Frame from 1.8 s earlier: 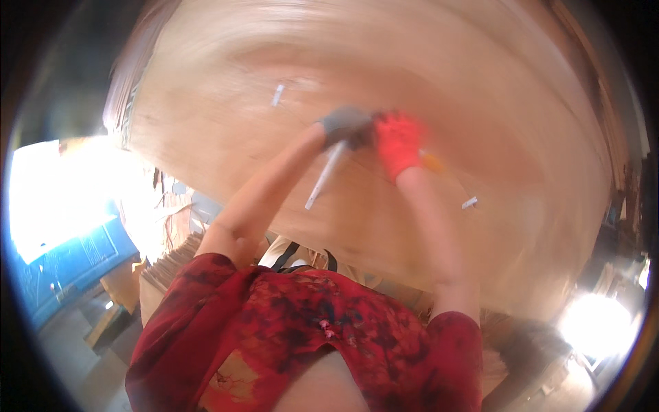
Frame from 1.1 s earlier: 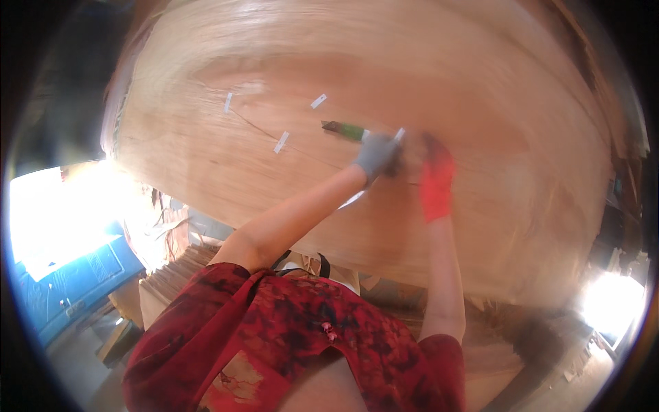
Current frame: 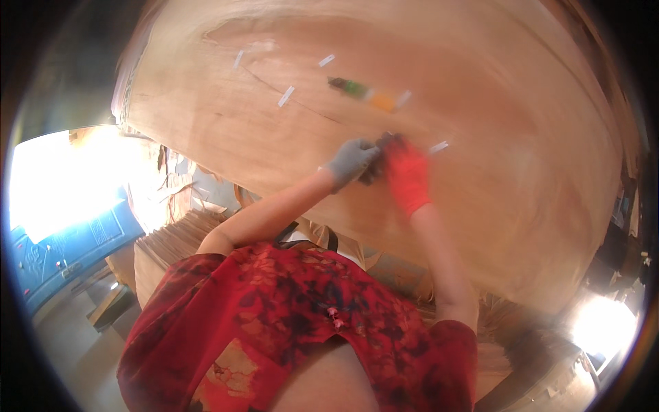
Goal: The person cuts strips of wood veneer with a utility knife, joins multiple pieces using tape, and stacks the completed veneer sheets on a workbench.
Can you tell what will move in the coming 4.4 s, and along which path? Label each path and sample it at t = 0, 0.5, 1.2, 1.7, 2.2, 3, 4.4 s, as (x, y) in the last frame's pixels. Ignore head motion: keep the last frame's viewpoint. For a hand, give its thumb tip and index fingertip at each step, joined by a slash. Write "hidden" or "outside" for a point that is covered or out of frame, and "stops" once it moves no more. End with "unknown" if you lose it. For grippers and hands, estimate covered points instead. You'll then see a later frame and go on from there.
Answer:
green and yellow utility knife: (366, 95) (366, 95) (366, 95) (352, 90) (169, 140) (109, 137) hidden
white tape strip: (356, 140) (394, 140) (269, 150) (203, 162) (157, 152) hidden hidden
left hand: (380, 150)/(381, 158) (391, 147)/(389, 155) (324, 101)/(321, 113) (201, 161)/(212, 168) (153, 155)/(163, 158) (111, 135)/(115, 131) (146, 30)/(151, 27)
right hand: (389, 163)/(382, 146) (422, 165)/(420, 146) (428, 139)/(426, 124) (376, 99)/(374, 85) (197, 134)/(198, 123) (117, 139)/(119, 133) (156, 29)/(162, 29)

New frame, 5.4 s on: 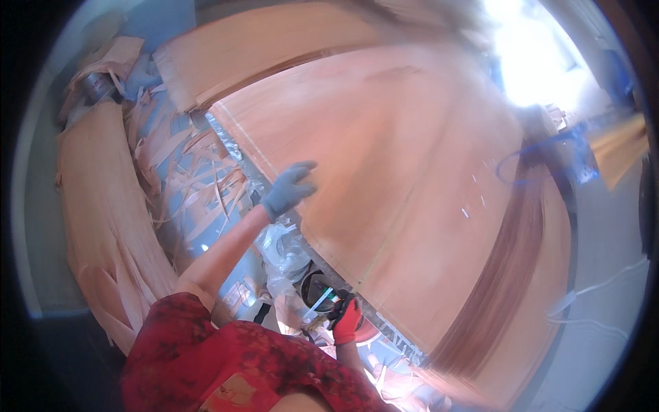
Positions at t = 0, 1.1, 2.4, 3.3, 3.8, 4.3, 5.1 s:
large taped veneer sheet: (443, 227) (440, 255) (486, 292) (527, 342) (535, 357) (533, 363) (528, 357)
long bamboo stick: (386, 242) hidden (429, 330) outside outside hidden hidden
left hand: (315, 188)/(317, 174) (421, 329)/(423, 321) (417, 377)/(423, 365) (456, 355)/(458, 352) (473, 363)/(474, 355) (481, 376)/(481, 370) (476, 377)/(474, 372)
right hand: (355, 294)/(343, 291) (345, 304)/(334, 296) (459, 306)/(463, 300) (537, 405)/(541, 397) (530, 408)/(534, 403) (528, 407)/(532, 401) (515, 407)/(520, 402)

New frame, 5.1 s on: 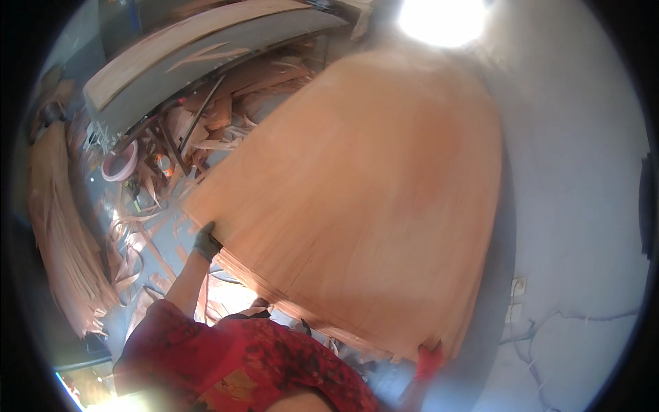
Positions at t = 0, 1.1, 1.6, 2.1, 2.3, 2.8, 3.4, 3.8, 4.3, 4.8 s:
large taped veneer sheet: (366, 201) (355, 200) (340, 197) (341, 227) (345, 243) (340, 248) (356, 244) (373, 135) stops
long bamboo stick: hidden hidden hidden hidden (399, 373) (394, 372) (389, 374) (382, 366) (420, 367) (490, 294)
left hand: (213, 222)/(217, 218) (226, 221)/(226, 224) (222, 221)/(227, 223) (216, 218)/(217, 215) (216, 219)/(215, 213) (212, 219)/(214, 215) (218, 215)/(212, 207) (283, 246)/(274, 221) stops
right hand: (421, 345)/(438, 333) (424, 333)/(440, 321) (423, 327)/(438, 318) (415, 326)/(432, 318) (411, 328)/(428, 319) (409, 332)/(427, 325) (405, 333)/(421, 326) (406, 367)/(406, 364) (412, 377)/(409, 378) (459, 369)/(457, 371)

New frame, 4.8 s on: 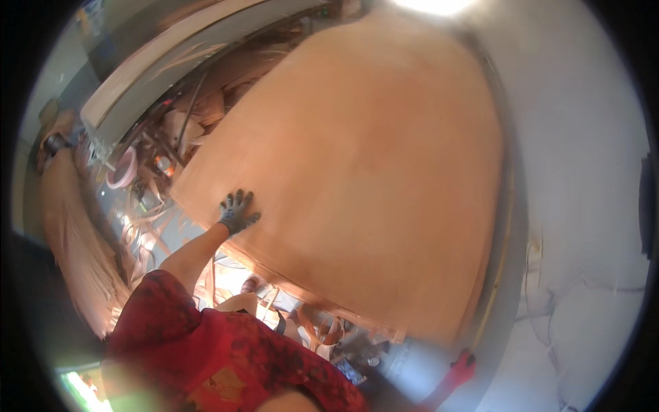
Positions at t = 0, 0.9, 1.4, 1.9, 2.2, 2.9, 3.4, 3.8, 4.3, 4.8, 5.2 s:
long bamboo stick: (500, 263) (129, 137) (78, 120) (91, 103) (80, 102) (88, 88) (98, 83) (97, 80) (97, 80) (83, 107) (85, 101)
thin plain veneer sheet: (154, 51) (154, 51) (154, 51) (154, 51) (154, 51) (154, 51) (154, 51) (128, 94) (123, 86) (115, 86) (113, 76)
narrow veneer scraps: (191, 59) (191, 59) (191, 59) (191, 59) (158, 99) hidden hidden hidden hidden hidden hidden
left hand: (262, 216)/(252, 193) (130, 266)/(134, 265) (97, 141)/(102, 138) (84, 169)/(87, 168) (82, 163)/(85, 161) (97, 106)/(98, 105) (105, 112)/(107, 114) (105, 114)/(107, 115) (111, 110)/(111, 114) (111, 96)/(114, 97) (105, 88)/(107, 89)
right hand: (466, 354)/(464, 356) (184, 144)/(184, 151) (114, 156)/(116, 155) (181, 86)/(190, 84) (157, 102)/(164, 99) (108, 124)/(116, 116) (106, 126)/(113, 123) (109, 127)/(114, 124) (103, 115)/(108, 112) (90, 125)/(94, 127) (93, 121)/(92, 124)

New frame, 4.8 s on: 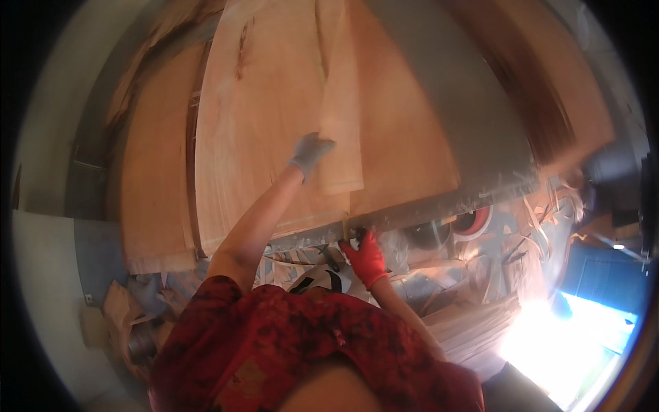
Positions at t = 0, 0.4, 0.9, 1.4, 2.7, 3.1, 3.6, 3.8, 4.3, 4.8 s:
long bamboo stick: (346, 221) (321, 205) (293, 240) (278, 250) (286, 90) (411, 241) (498, 245) (502, 253) (520, 209) (532, 181)
thin plain veneer sheet: (335, 113) (328, 88) (268, 120) (252, 128) (204, 119) (266, 108) (326, 106) (334, 110) (343, 99) (394, 90)
left hand: (335, 142)/(330, 143) (340, 126)/(335, 126) (244, 149)/(246, 143) (235, 180)/(240, 178) (180, 217)/(174, 206) (255, 232)/(252, 216) (326, 244)/(322, 232) (338, 249)/(333, 239) (380, 216)/(376, 205) (407, 197)/(403, 190)
right hand: (345, 239)/(357, 229) (335, 229)/(331, 237) (323, 219)/(329, 214) (299, 208)/(304, 197) (167, 111)/(171, 97) (402, 145)/(392, 147) (478, 195)/(471, 191) (482, 212)/(479, 201) (502, 172)/(499, 170) (513, 154)/(511, 153)

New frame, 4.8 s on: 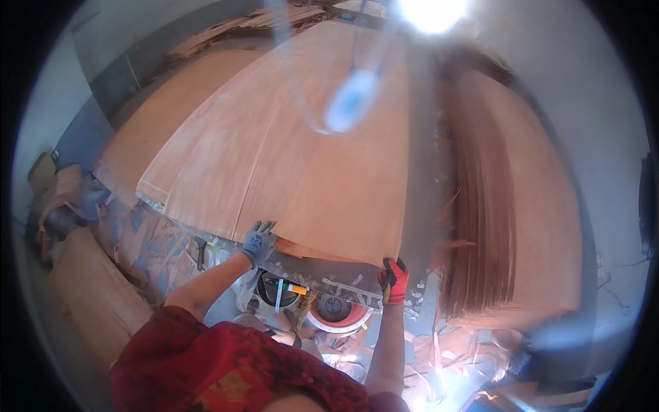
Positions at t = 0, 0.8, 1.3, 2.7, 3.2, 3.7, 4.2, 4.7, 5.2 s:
green and yellow utility knife: (291, 287) (291, 287) (291, 287) (291, 287) (291, 287) (291, 287) (315, 292) (349, 297) (356, 270)
long bamboo stick: (387, 293) hidden hidden hidden (296, 230) stops
thin plain veneer sheet: (309, 160) (309, 185) (354, 185) (350, 189) (327, 237) stops
white tape strip: (279, 295) (279, 295) (279, 295) (279, 295) (279, 295) (279, 295) (305, 297) (336, 298) (333, 302)
left hand: (272, 247)/(272, 240) (312, 231)/(309, 228) (467, 252)/(461, 249) (338, 263)/(338, 246) (256, 293)/(255, 287) (271, 293)/(272, 288) (256, 309)/(258, 291) (332, 307)/(336, 302) (339, 300)/(343, 298)
right hand: (388, 262)/(387, 260) (395, 293)/(407, 278) (373, 288)/(384, 278) (395, 304)/(385, 308) (323, 337)/(319, 334) (308, 306)/(311, 298) (304, 313)/(305, 306) (361, 306)/(365, 295) (352, 288)/(356, 284)

